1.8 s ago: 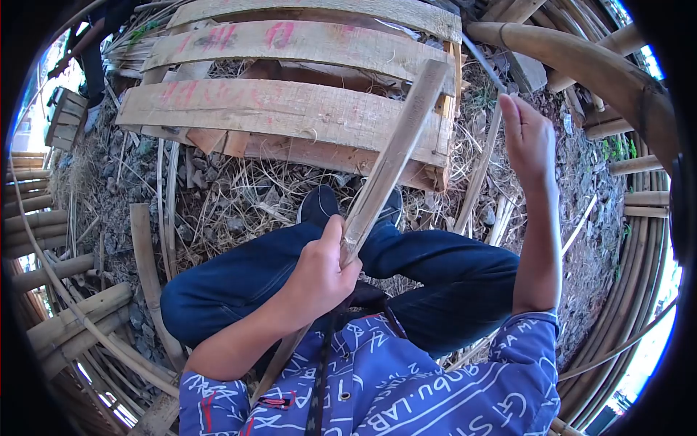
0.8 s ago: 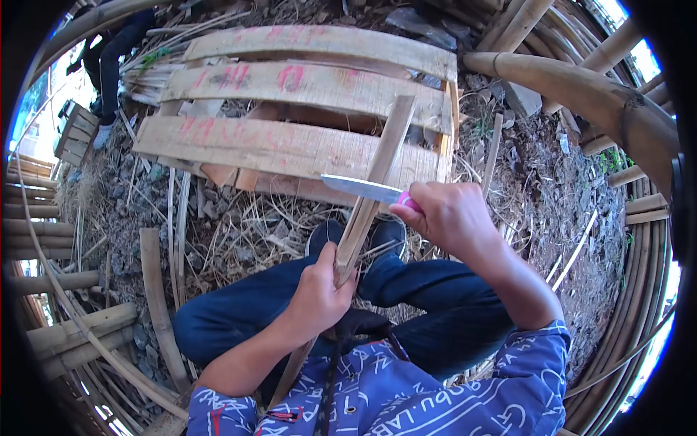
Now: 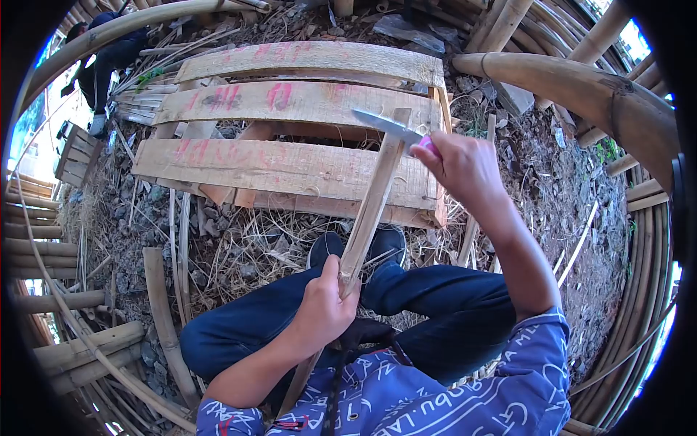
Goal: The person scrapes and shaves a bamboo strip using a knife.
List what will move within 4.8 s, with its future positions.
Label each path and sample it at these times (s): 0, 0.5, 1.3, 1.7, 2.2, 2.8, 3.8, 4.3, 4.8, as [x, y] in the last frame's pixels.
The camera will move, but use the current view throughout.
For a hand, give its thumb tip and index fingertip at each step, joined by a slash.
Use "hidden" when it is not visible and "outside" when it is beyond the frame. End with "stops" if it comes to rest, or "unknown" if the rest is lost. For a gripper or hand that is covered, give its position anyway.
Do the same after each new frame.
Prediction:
flat bamboo strip: [355, 251] [358, 243] [370, 254] [382, 260] [366, 251] [376, 261] [383, 264] [367, 250] [366, 252]
knife with pink handle: [405, 134] [446, 156] [413, 185] [447, 128] [416, 181] [460, 122] [450, 130] [450, 144] [390, 203]
left hand: [356, 281]/[344, 273] [364, 282]/[354, 270] [375, 289]/[366, 279] [373, 302]/[364, 292] [373, 289]/[365, 280] [380, 289]/[371, 287] [386, 302]/[378, 297] [366, 279]/[362, 288] [370, 281]/[364, 288]
right hand: [418, 141]/[440, 146] [456, 174]/[465, 188] [420, 199]/[444, 201] [456, 140]/[471, 155] [430, 195]/[445, 200] [470, 136]/[481, 154] [458, 142]/[468, 156] [464, 156]/[468, 177] [401, 217]/[427, 216]

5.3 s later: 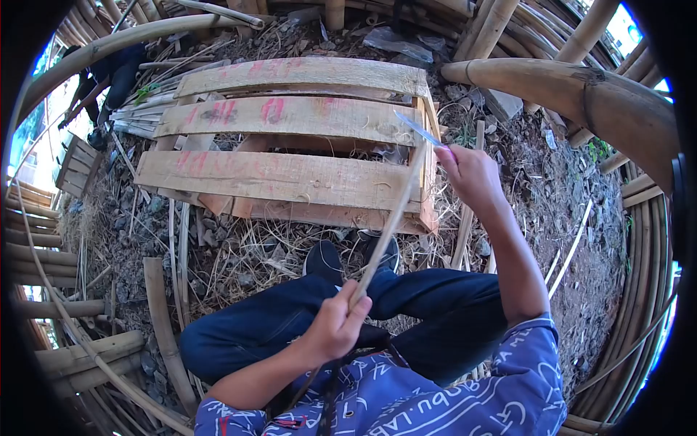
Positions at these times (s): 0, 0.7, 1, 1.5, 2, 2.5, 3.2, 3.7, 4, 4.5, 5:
flat bamboo strip: [371, 269] [342, 256] [322, 250] [321, 255] [326, 258] [332, 272] [330, 256] [335, 255] [345, 263] stops
knife with pink handle: [430, 138] [426, 150] [431, 154] [388, 174] [360, 195] [386, 180] [380, 185] [361, 211] [380, 170] [439, 130] [374, 180]
left hand: [368, 295]/[361, 302] [324, 262]/[357, 287] [302, 255]/[331, 286] [314, 257]/[333, 270] [334, 273]/[340, 258] outside [351, 278]/[328, 242] [350, 262]/[338, 265] [352, 270]/[338, 272] stops
right hand: [437, 147]/[450, 164] [442, 158]/[454, 192] [431, 164]/[447, 196] [390, 189]/[397, 209] [365, 219]/[368, 216] [379, 196]/[367, 201] [376, 203]/[363, 206] [373, 223]/[395, 222] [391, 183]/[416, 193] [437, 141]/[450, 157] [383, 195]/[406, 203]

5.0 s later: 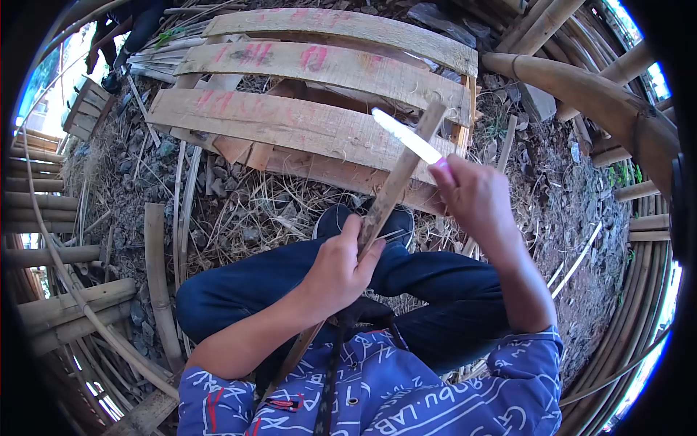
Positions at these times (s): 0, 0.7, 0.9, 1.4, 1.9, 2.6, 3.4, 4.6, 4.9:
knife with pink handle: [421, 148] [389, 193] [418, 154] [467, 118] [394, 193] [381, 202] [383, 192] [444, 145] [383, 212]
left hand: [382, 238]/[366, 238] [383, 236]/[365, 232] [383, 242]/[366, 239] [386, 246]/[372, 247] [382, 235]/[368, 237] [393, 249]/[381, 255] [381, 227]/[374, 240] [385, 240]/[383, 250] [384, 237]/[384, 251]
right hand: [430, 166]/[448, 180] [397, 207]/[423, 210] [422, 175]/[445, 186] [477, 133]/[483, 153] [405, 210]/[427, 210] [393, 221]/[417, 216] [395, 210]/[422, 206] [456, 161]/[462, 180] [397, 224]/[424, 226]

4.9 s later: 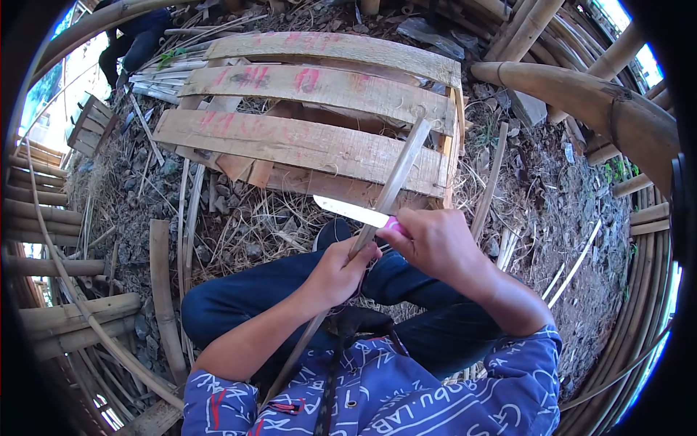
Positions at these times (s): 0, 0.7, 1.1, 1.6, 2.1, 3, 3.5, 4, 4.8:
flat bamboo strip: [362, 241] [356, 235] [365, 245] [363, 240] [358, 236] [359, 236] [362, 243] [363, 238] [303, 283]
knife with pink handle: [372, 218] [372, 208] [429, 137] [397, 183] [370, 208] [378, 202] [408, 161] [434, 142] [462, 137]
left hand: [375, 242]/[377, 256] [370, 239]/[372, 262] [377, 250]/[377, 273] [374, 242]/[381, 266] [371, 241]/[363, 258] [372, 239]/[361, 261] [372, 246]/[364, 268] [365, 236]/[372, 250] [307, 273]/[317, 298]
right hand: [386, 229]/[412, 230] [379, 223]/[407, 219] [431, 153]/[453, 164] [406, 197]/[421, 201] [378, 221]/[403, 219] [390, 213]/[410, 218] [410, 177]/[433, 183] [441, 156]/[446, 170] [466, 152]/[470, 186]

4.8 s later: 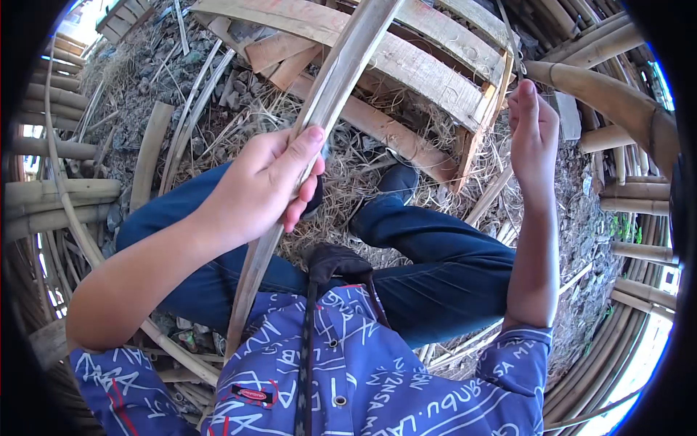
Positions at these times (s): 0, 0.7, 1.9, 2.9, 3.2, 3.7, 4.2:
flat bamboo strip: [306, 142] [407, 120] [405, 133] [408, 152] [405, 147] [375, 157] [393, 185]
knife with pink handle: [519, 65] [451, 99] [446, 112] [485, 89] [489, 80] [457, 101] [505, 108]
left hand: [318, 124]/[315, 171] [424, 142]/[413, 141] [425, 146]/[418, 134] [413, 165]/[405, 164] [413, 159]/[406, 162] [383, 170]/[386, 164] [401, 200]/[400, 197]
right hand: [521, 78]/[514, 120] [450, 114]/[477, 132] [450, 124]/[474, 138] [486, 100]/[508, 121] [491, 88]/[513, 111] [461, 113]/[476, 132] [505, 118]/[520, 143]

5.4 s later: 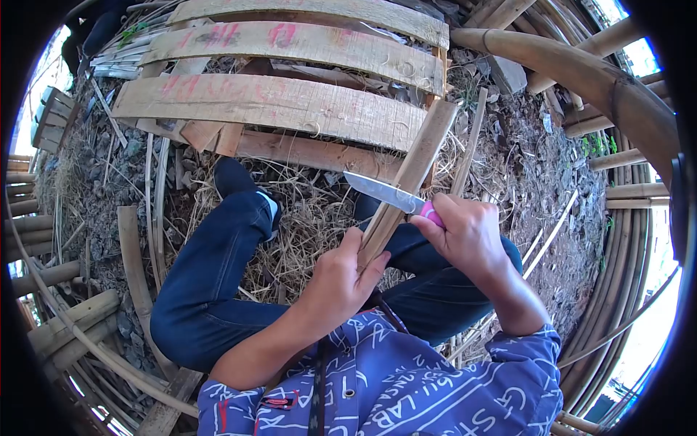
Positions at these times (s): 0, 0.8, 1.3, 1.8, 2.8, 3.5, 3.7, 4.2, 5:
flat bamboo strip: [376, 238] [376, 234] [377, 237] [378, 251] [383, 252] [379, 240] stops
knife with pink handle: [404, 201] [510, 118] [404, 201] [510, 112] [481, 120] [407, 210] [407, 205] [519, 132] [397, 230]
left hand: [386, 251]/[366, 247] [385, 252]/[366, 249] [389, 251]/[370, 247] [385, 265]/[373, 263] [387, 267]/[372, 268] [388, 252]/[367, 255] [387, 252]/[370, 253] [384, 262]/[364, 265] [387, 258]/[366, 257]
right hand: [411, 219]/[443, 216] [513, 135]/[511, 153] [409, 217]/[436, 216] [515, 126]/[513, 146] [485, 136]/[490, 156] [409, 226]/[440, 223] [409, 222]/[440, 219] [522, 140]/[520, 160] [400, 246]/[428, 244]

